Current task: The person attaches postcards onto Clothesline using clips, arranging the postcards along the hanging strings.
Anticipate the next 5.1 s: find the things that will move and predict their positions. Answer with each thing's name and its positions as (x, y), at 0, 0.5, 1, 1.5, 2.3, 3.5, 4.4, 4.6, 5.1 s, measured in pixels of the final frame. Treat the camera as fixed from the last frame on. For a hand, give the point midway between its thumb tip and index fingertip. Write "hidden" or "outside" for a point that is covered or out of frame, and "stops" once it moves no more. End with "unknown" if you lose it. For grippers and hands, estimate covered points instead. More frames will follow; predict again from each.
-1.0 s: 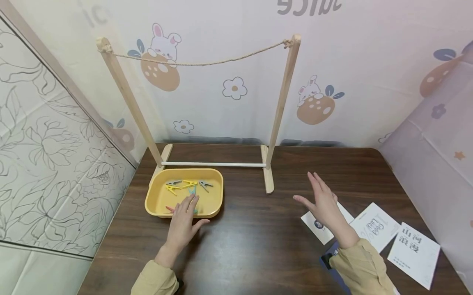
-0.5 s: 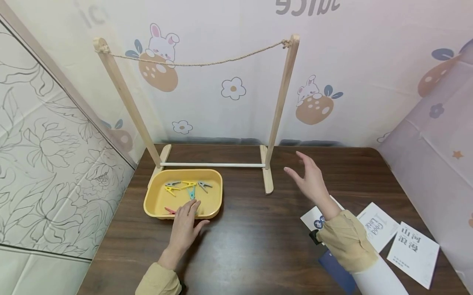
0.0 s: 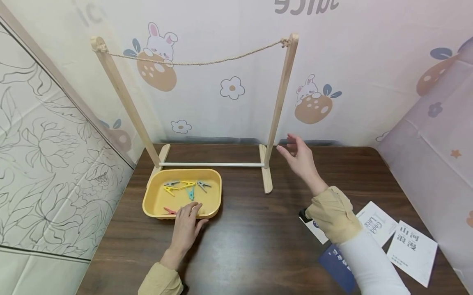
wooden clothesline rack with twine: (212, 164) (212, 164) (212, 164) (212, 164) (213, 164) (228, 163) (245, 165) (248, 165) (253, 165)
yellow plastic tray of clips: (183, 193) (183, 193) (183, 193) (182, 193) (184, 193) (203, 190) (219, 190) (222, 189) (228, 189)
red clip: (170, 211) (170, 211) (170, 211) (170, 211) (171, 211) (190, 208) (205, 206) (208, 205) (214, 204)
left hand: (211, 214) (210, 213) (209, 215) (208, 216) (209, 214) (229, 213) (246, 212) (249, 211) (256, 211)
right hand: (291, 141) (285, 127) (281, 120) (281, 119) (284, 120) (305, 119) (327, 120) (331, 120) (340, 120)

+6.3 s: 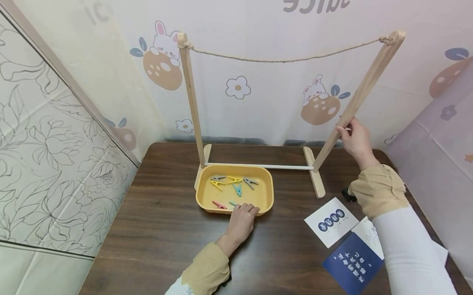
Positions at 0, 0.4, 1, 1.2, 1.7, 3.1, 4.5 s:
left hand: (265, 213) (265, 214) (256, 204) (252, 200) (245, 195) (224, 200) (222, 205)
right hand: (349, 123) (349, 126) (351, 129) (348, 135) (328, 153) (290, 190) (279, 200)

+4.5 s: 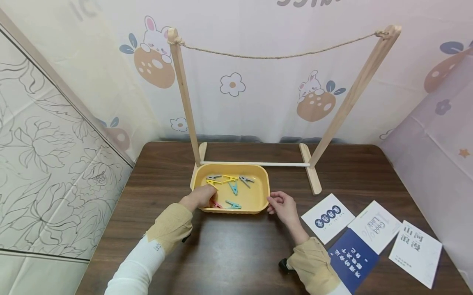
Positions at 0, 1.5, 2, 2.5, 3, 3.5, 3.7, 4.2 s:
red clip: (217, 205) (221, 196) (224, 195) (225, 195) (224, 197) stops
left hand: (218, 205) (228, 197) (231, 198) (233, 199) (232, 201) stops
right hand: (275, 198) (276, 198) (276, 198) (279, 199) (301, 206) (328, 211) (338, 213) (350, 216)

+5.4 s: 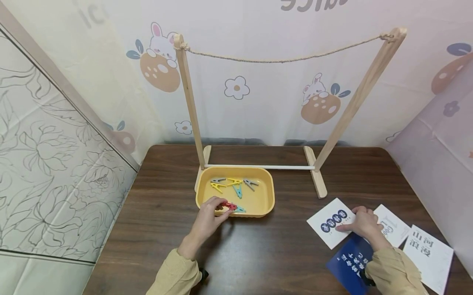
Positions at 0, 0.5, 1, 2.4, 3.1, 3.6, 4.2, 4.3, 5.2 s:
red clip: (230, 206) (230, 207) (231, 208) (231, 207) (226, 199) (222, 189) (217, 165) (216, 161) (201, 123)
white postcard with four navy circles: (334, 222) (333, 222) (331, 220) (329, 210) (324, 203) (298, 195) (268, 181) (265, 178) (240, 147)
left hand: (237, 209) (238, 209) (238, 210) (238, 209) (234, 203) (229, 192) (225, 169) (223, 165) (208, 122)
right hand: (355, 222) (356, 222) (352, 216) (352, 208) (346, 205) (321, 197) (292, 181) (288, 177) (260, 143)

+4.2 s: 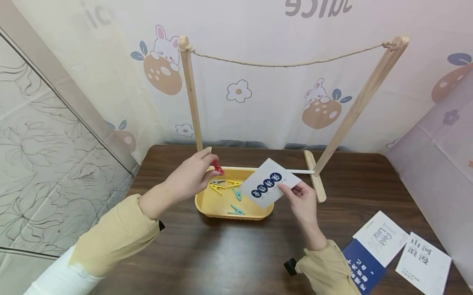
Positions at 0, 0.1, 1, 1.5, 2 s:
red clip: (217, 166) (217, 163) (203, 125) (203, 105) (196, 83)
white postcard with four navy circles: (268, 184) (265, 181) (242, 149) (233, 141) (226, 131)
left hand: (226, 172) (224, 167) (210, 124) (210, 103) (202, 82)
right hand: (292, 184) (288, 181) (261, 146) (250, 136) (242, 126)

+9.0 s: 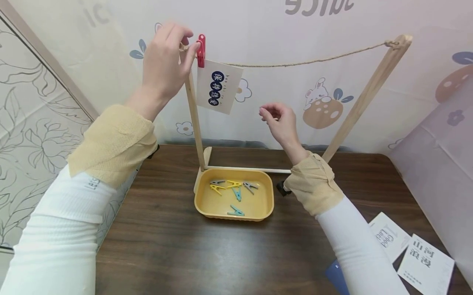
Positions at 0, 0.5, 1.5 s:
left hand: (202, 37) (197, 66) (211, 137)
right hand: (268, 108) (278, 123) (280, 158)

